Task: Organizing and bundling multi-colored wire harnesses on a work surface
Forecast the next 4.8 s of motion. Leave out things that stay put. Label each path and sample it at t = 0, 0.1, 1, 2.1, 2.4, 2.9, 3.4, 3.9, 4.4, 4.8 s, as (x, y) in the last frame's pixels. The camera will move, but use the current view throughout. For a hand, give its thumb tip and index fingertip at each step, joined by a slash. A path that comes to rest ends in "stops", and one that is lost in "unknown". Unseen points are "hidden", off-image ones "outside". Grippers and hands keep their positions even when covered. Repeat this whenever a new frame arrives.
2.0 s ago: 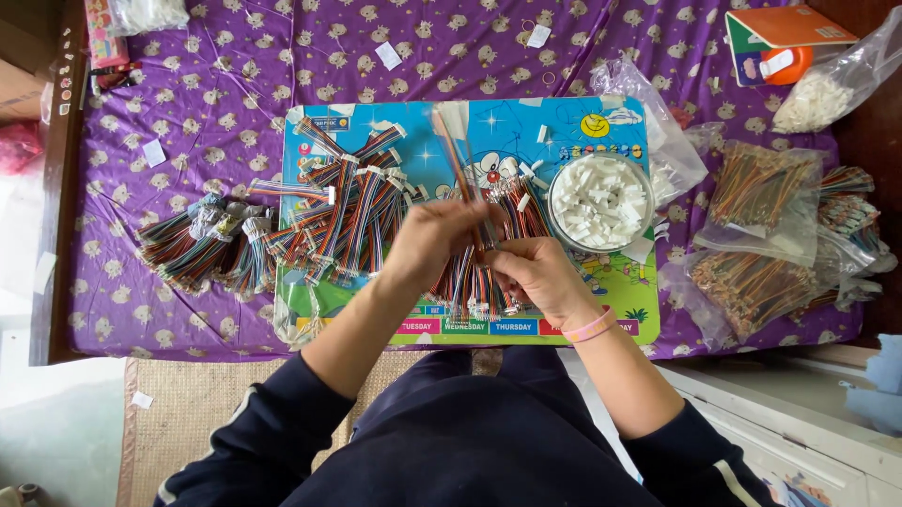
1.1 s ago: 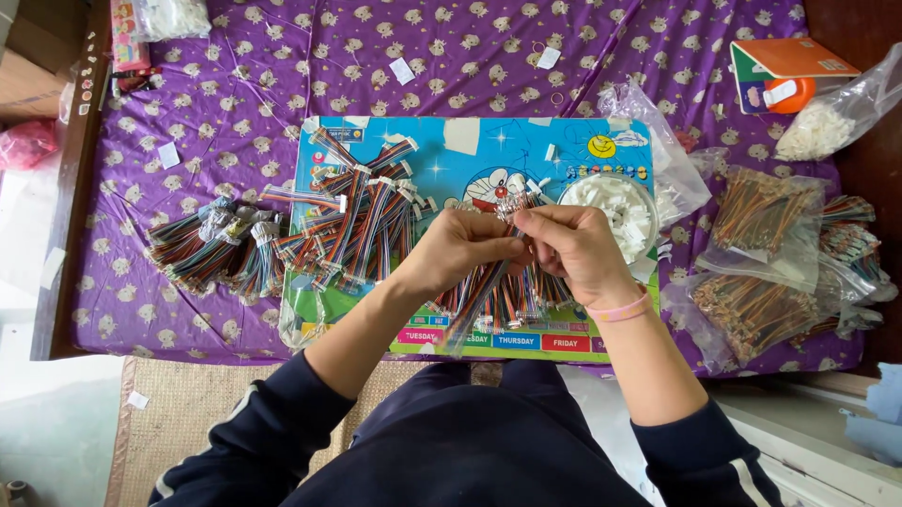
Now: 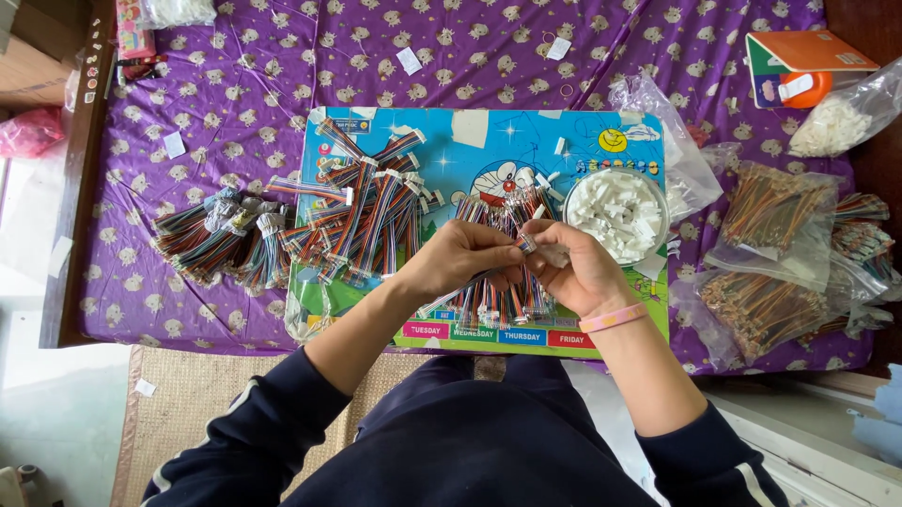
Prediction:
multi-colored ribbon wire harness: (468, 275) (469, 276) (457, 266) (450, 269) (449, 272) (450, 269) (455, 263) (452, 266) (454, 266) (452, 256)
handful of small white plastic connectors: (554, 256) (556, 262) (572, 269) hidden hidden hidden hidden hidden hidden hidden
left hand: (521, 256)/(526, 260) (521, 256)/(526, 260) (511, 262)/(514, 265) (509, 271)/(504, 273) (509, 268)/(506, 278) (507, 260)/(504, 272) (500, 234)/(500, 254) (494, 233)/(498, 249) (497, 234)/(500, 252) (499, 238)/(493, 258)
right hand: (540, 242)/(528, 228) (536, 243)/(524, 226) (539, 247)/(527, 239) (525, 257)/(519, 253) (520, 258)/(519, 254) (513, 257)/(512, 255) (523, 251)/(518, 243) stops

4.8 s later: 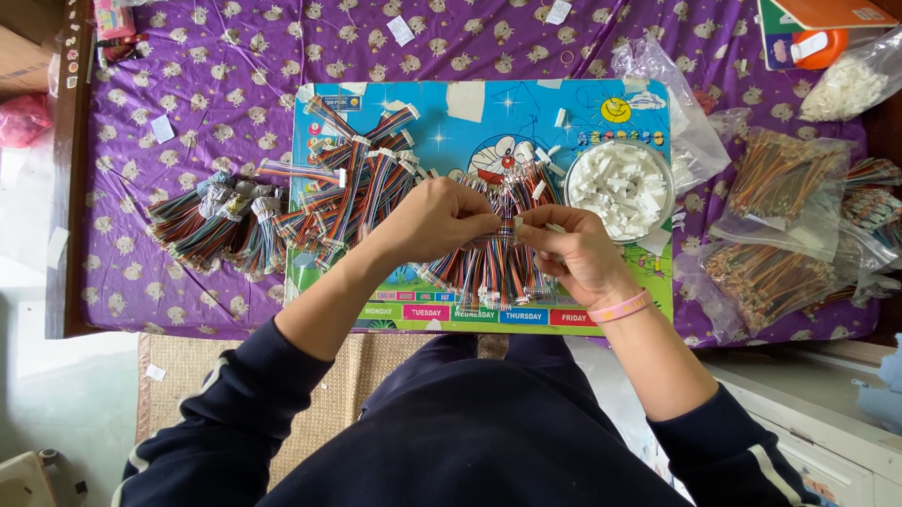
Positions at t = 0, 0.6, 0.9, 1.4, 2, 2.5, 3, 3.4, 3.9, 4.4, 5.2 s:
left hand: (493, 220)/(488, 241) (498, 226)/(487, 227) (494, 226)/(484, 230) (499, 224)/(491, 217) (495, 228)/(488, 251) (494, 227)/(492, 251) (493, 228)/(484, 239) (506, 220)/(506, 210) (503, 233)/(499, 229) (493, 233)/(491, 233) (491, 226)/(487, 231)
right hand: (517, 233)/(514, 225) (517, 227)/(513, 220) (515, 228)/(512, 224) (516, 230)/(513, 222) (508, 235)/(509, 230) (509, 236)/(508, 228) (502, 229)/(503, 226) (517, 213)/(513, 210) (524, 213)/(515, 216) (523, 217)/(516, 215) (517, 218)/(514, 217)

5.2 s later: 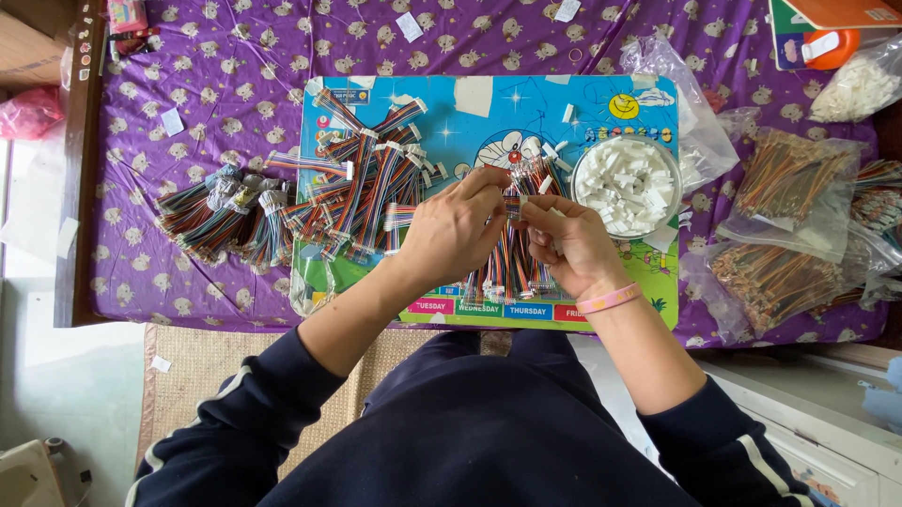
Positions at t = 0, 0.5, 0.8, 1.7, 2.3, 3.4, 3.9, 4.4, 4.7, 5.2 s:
multi-colored ribbon wire harness: (451, 215) (416, 226) (392, 207) hidden hidden hidden hidden hidden hidden hidden
multi-colored ribbon wire harness: hidden hidden hidden (477, 227) (506, 146) (474, 212) (480, 252) (504, 254) (521, 257) (527, 256)
left hand: (499, 216)/(495, 220) (478, 211)/(475, 207) (409, 187)/(407, 166) (480, 229)/(475, 235) (500, 229)/(493, 251) (454, 139)/(469, 137) (536, 206)/(536, 213) (560, 201)/(561, 214) (580, 200)/(579, 214) (584, 189)/(586, 202)
right hand: (525, 210)/(522, 208) (517, 205)/(507, 206) (554, 195)/(538, 201) (482, 250)/(476, 260) (506, 236)/(499, 240) (499, 274)/(497, 288) (516, 171)/(510, 173) (543, 169)/(536, 177) (562, 169)/(555, 179) (577, 154)/(563, 173)

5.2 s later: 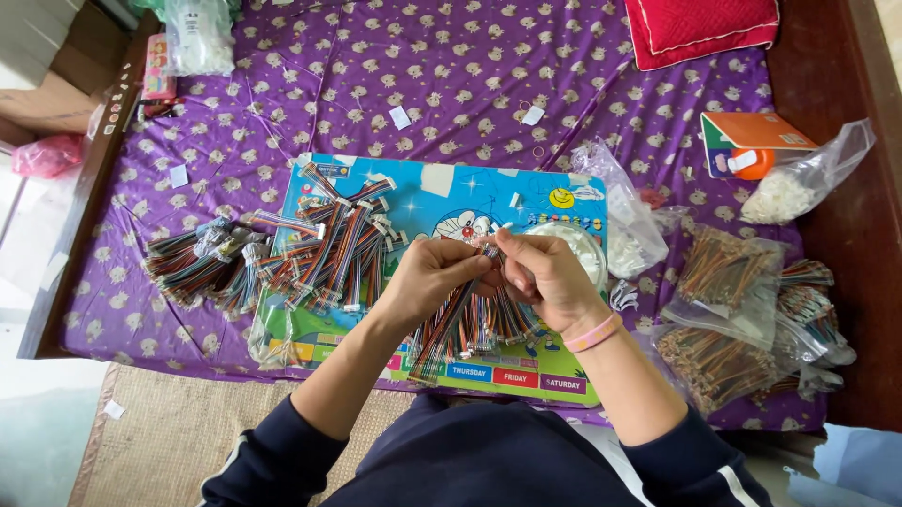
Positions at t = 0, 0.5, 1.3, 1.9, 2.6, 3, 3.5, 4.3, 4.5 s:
multi-colored ribbon wire harness: (451, 313) (450, 300) (416, 307) (409, 315) (418, 322) (406, 307) stops
left hand: (496, 260)/(501, 271) (489, 252)/(492, 255) (473, 266)/(472, 272) (452, 269)/(456, 275) (461, 280)/(466, 287) (454, 289)/(458, 293) (455, 293)/(459, 300) stops
right hand: (495, 232)/(486, 246) (503, 220)/(496, 250) (460, 243)/(457, 260) (492, 261)/(461, 244) (465, 263)/(461, 261) (472, 274)/(467, 274) (480, 276)/(471, 271) stops

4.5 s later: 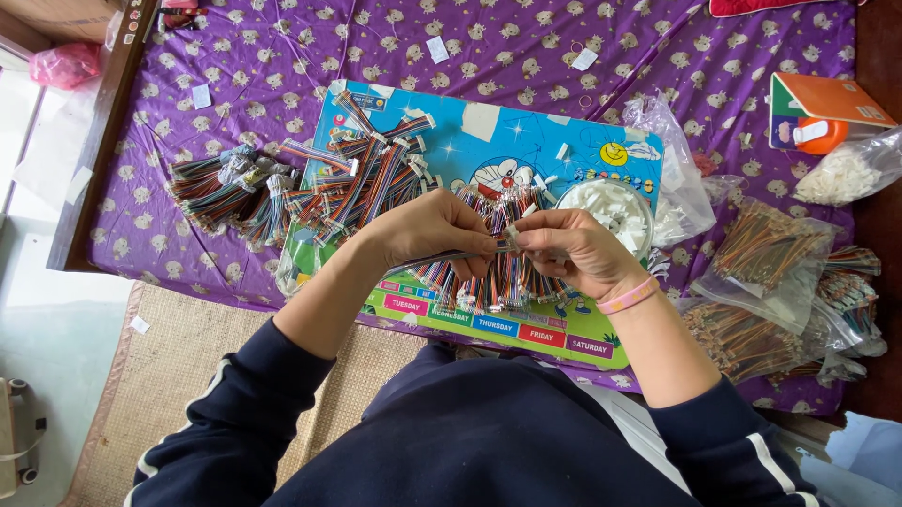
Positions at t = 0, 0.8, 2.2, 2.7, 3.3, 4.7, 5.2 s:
left hand: (495, 251)/(493, 259) (493, 259)/(494, 268) (490, 216)/(496, 214) (498, 230)/(501, 233) (497, 230)/(499, 232) (497, 241)/(501, 256) (498, 238)/(494, 257)
right hand: (522, 239)/(512, 231) (516, 256)/(511, 249) (511, 236)/(506, 230) (517, 241)/(512, 231) (520, 241)/(514, 231) (506, 244)/(503, 237) (502, 245)/(501, 238)

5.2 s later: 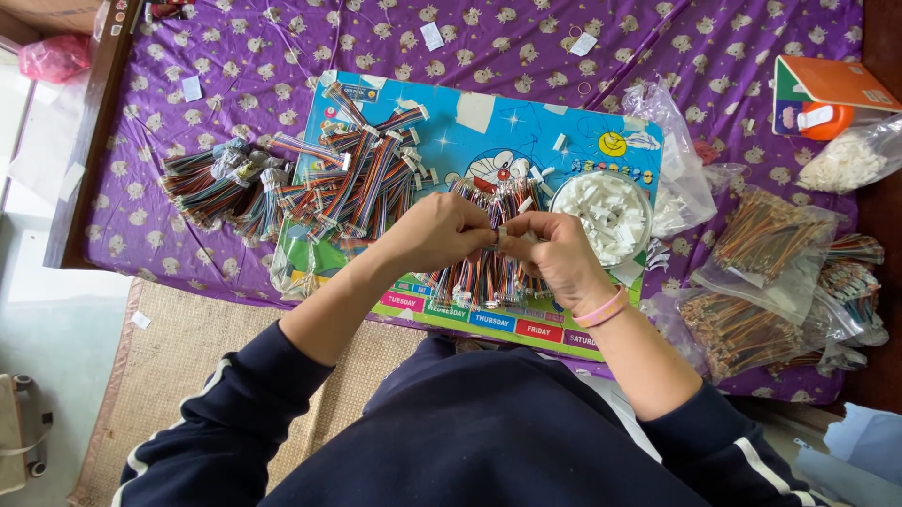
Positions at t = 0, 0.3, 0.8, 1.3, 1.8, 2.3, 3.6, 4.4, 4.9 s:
multi-colored ribbon wire harness: (430, 239) (418, 233) (413, 234) (386, 210) stops
multi-colored ribbon wire harness: hidden hidden hidden hidden (477, 228) (513, 163) (465, 227) (475, 273) (470, 280)
handful of small white plastic connectors: hidden hidden hidden (561, 243) hidden hidden hidden hidden (539, 224)
left hand: (492, 234)/(488, 253) (492, 230)/(476, 241) (475, 225)/(471, 238) (426, 242)/(418, 229) (484, 222)/(469, 242) (517, 234)/(519, 237) (459, 163)/(470, 164) (514, 219)/(513, 232) (510, 247)/(513, 253)
right hand: (496, 240)/(495, 233) (497, 235)/(498, 228) (504, 221)/(493, 218) (553, 201)/(538, 205) (464, 253)/(473, 272) (510, 251)/(500, 251) (494, 265)/(491, 281) (488, 188)/(486, 200) (530, 206)/(508, 192)

